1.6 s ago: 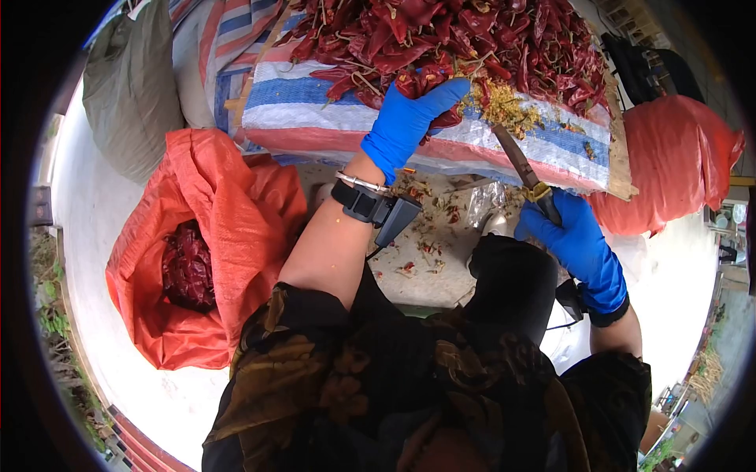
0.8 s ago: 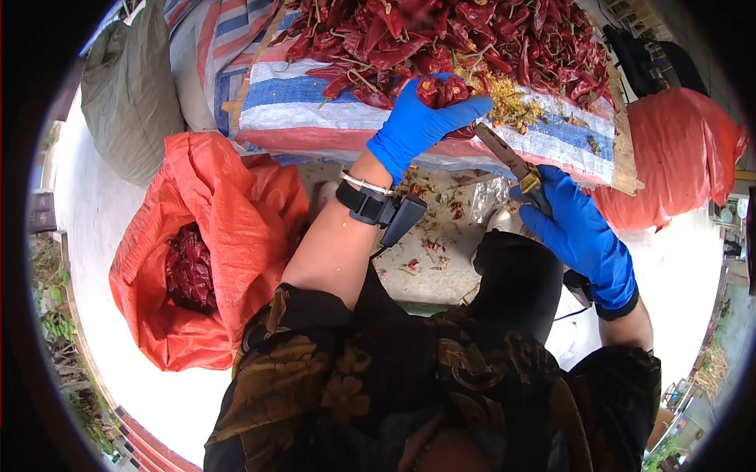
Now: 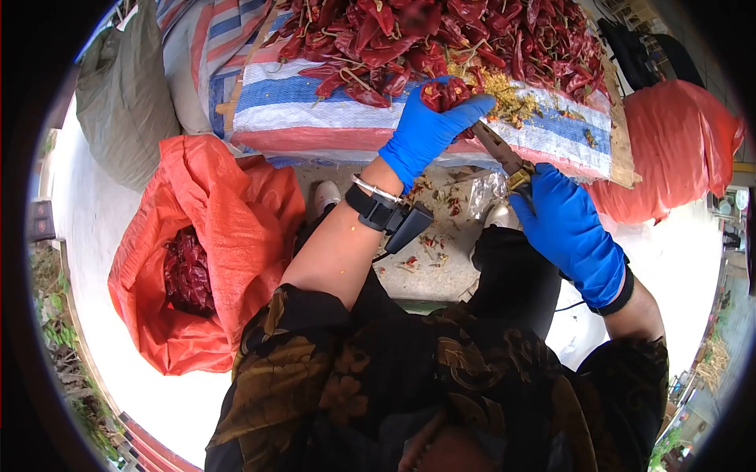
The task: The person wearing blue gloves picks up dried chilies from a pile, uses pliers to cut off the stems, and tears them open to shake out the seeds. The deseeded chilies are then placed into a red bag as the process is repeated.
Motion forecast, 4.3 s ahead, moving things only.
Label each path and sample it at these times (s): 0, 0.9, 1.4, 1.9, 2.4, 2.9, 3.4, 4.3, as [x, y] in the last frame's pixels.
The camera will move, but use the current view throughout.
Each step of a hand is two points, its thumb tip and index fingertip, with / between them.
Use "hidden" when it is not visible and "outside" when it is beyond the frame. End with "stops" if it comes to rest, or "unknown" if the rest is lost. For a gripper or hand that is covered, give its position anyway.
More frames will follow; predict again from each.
yellow-handled pliers: [514, 169] [554, 174] [584, 132] [615, 125] [617, 144] stops
bunch of dried red chilies: [446, 98] [454, 105] [444, 102] [442, 94] [442, 88] [454, 95] [462, 94] [476, 97]
left hand: [484, 107]/[478, 97] [473, 93]/[469, 88] [454, 81]/[452, 85] [469, 103]/[470, 100] [470, 101]/[470, 98] [481, 110]/[478, 91] [488, 112]/[480, 93] [494, 118]/[490, 105]
right hand: [517, 197]/[534, 186] [559, 207]/[562, 169] [574, 156]/[579, 159] [609, 137]/[620, 138] [516, 71]/[528, 61] [506, 107]/[503, 84] [522, 95]/[515, 81] [520, 104]/[515, 91]

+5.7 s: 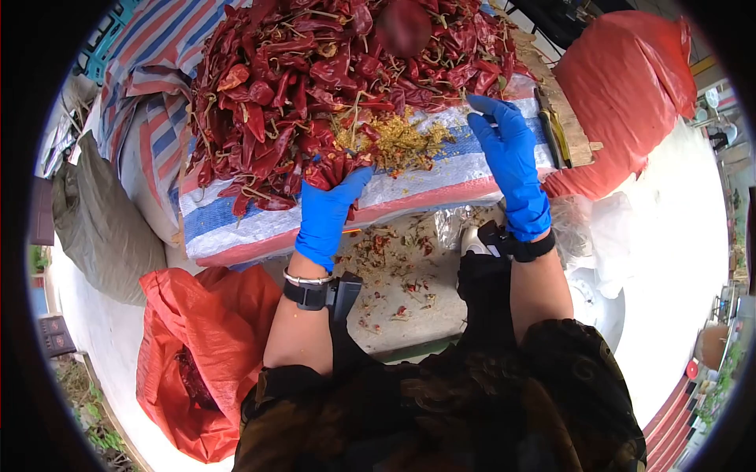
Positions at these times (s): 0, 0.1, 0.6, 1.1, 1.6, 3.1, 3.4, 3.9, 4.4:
yellow-handled pliers: [552, 127] [552, 127] [549, 121] [514, 131] [356, 232] [445, 247] [539, 163] [548, 112] [538, 128]
bunch of dried red chilies: [334, 170] [332, 169] [306, 176] [293, 180] [296, 176] [342, 190] [304, 181] [302, 172] [307, 171]
left hand: [363, 174]/[361, 177] [363, 169]/[355, 171] [343, 173]/[337, 161] [327, 179]/[317, 161] [330, 187]/[310, 151] [362, 210]/[351, 170] [332, 188]/[319, 161] [331, 175]/[329, 170] [338, 168]/[335, 171]
right hand: [472, 121]/[476, 104] [521, 117]/[529, 96] [563, 131]/[562, 133] [543, 180]/[512, 153] [437, 289]/[384, 241] [485, 270]/[488, 272] [561, 191]/[555, 184] [549, 129]/[565, 128] [475, 97]/[476, 75]

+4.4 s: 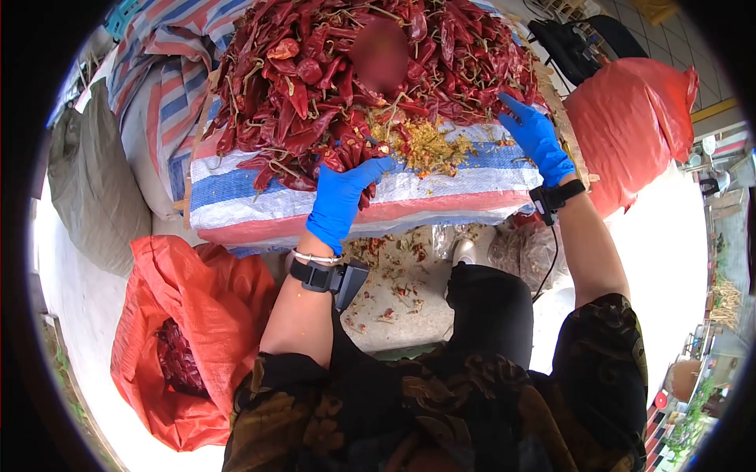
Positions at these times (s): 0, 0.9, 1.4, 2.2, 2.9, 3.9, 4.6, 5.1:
bunch of dried red chilies: [353, 155] [356, 157] [377, 165] [374, 150] [365, 150] [385, 155] [379, 153] [370, 181]
left hand: [386, 157]/[380, 160] [382, 162]/[386, 143] [397, 172]/[401, 169] [386, 155]/[391, 141] [379, 154]/[385, 134] [390, 159]/[390, 139] [395, 159]/[398, 143] [389, 179]/[386, 167]
right hand: [502, 118]/[505, 99] [432, 163]/[433, 150] [421, 155]/[413, 142] [498, 142]/[508, 116] [500, 124]/[499, 112] [427, 152]/[434, 128] [448, 147]/[448, 126] [456, 151]/[464, 127]

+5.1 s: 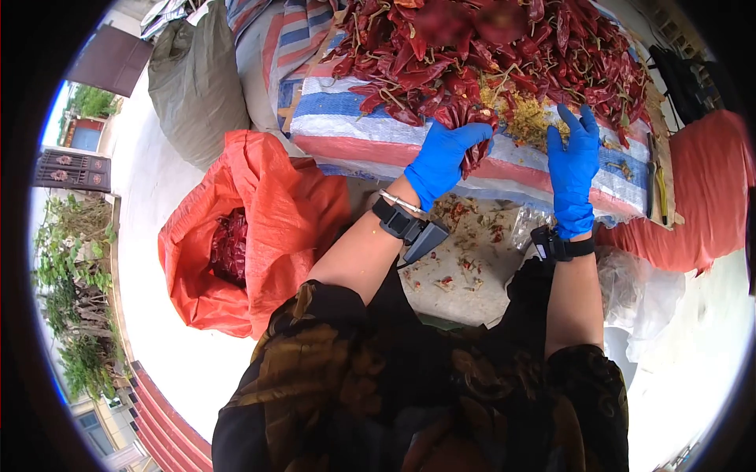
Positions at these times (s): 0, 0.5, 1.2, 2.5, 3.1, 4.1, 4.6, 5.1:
bunch of dried red chilies: [468, 125] [435, 184] [213, 211] hidden hidden hidden hidden hidden
small bunch of dried red chilies: hidden hidden hidden hidden hidden [580, 110] [556, 127] [515, 151]
left hand: [485, 128]/[485, 117] [476, 210]/[466, 185] [243, 207]/[211, 189] [448, 91]/[430, 59] [444, 48]/[430, 38] [565, 77]/[582, 70] [535, 111]/[544, 107] [525, 159]/[513, 141]
right hand: [554, 129]/[565, 108] [533, 188]/[532, 158] [533, 182]/[532, 171] [535, 168]/[533, 161] [548, 176]/[547, 170] [579, 140]/[597, 110] [573, 137]/[572, 127] [526, 140]/[522, 136]

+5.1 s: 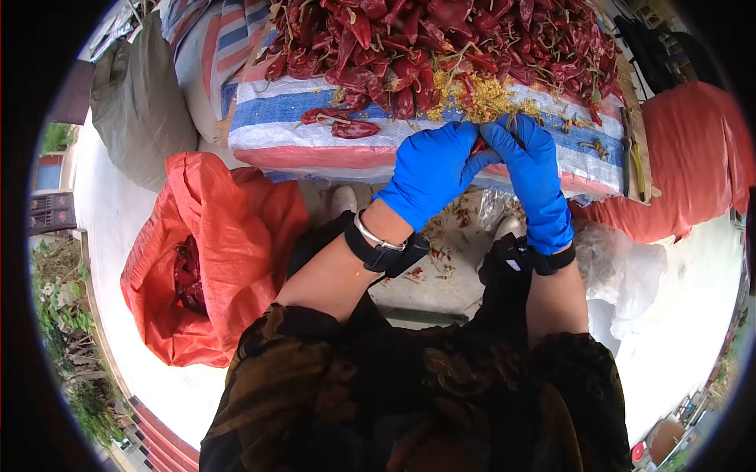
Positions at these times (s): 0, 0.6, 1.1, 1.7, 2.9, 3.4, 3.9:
small bunch of dried red chilies: [478, 144] [468, 147] [480, 138] [469, 128] [478, 143] [482, 162] [396, 111]
left hand: [490, 153]/[474, 132] [488, 155]/[472, 146] [505, 158]/[481, 135] [483, 138]/[475, 124] [494, 152]/[492, 144] [499, 167]/[501, 146] [398, 126]/[388, 89]
right hand: [491, 131]/[485, 126] [494, 123]/[493, 134] [551, 112]/[522, 119] [506, 114]/[495, 114] [505, 116]/[497, 119] [514, 111]/[499, 117] [515, 110]/[535, 79]

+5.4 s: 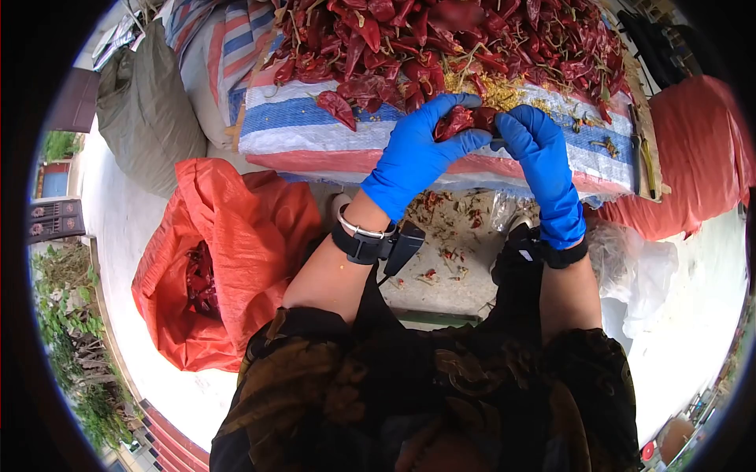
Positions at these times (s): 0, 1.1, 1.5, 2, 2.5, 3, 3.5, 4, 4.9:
small bunch of dried red chilies: [463, 122] [468, 139] [469, 137] [302, 87] [328, 98] [420, 104] [469, 130] [472, 137] [359, 88]
left hand: [477, 131]/[474, 103] [483, 152]/[477, 121] [482, 150]/[478, 118] [334, 79]/[313, 70] [343, 104]/[316, 98] [438, 117]/[421, 82] [482, 155]/[470, 114] [480, 155]/[480, 121] [377, 93]/[340, 77]
right hand: [505, 119]/[497, 124] [499, 120]/[491, 119] [530, 104]/[515, 106] [563, 125]/[571, 88] [532, 104]/[540, 73] [479, 127]/[484, 91] [497, 127]/[495, 121] [521, 114]/[516, 107] [521, 103]/[525, 82]

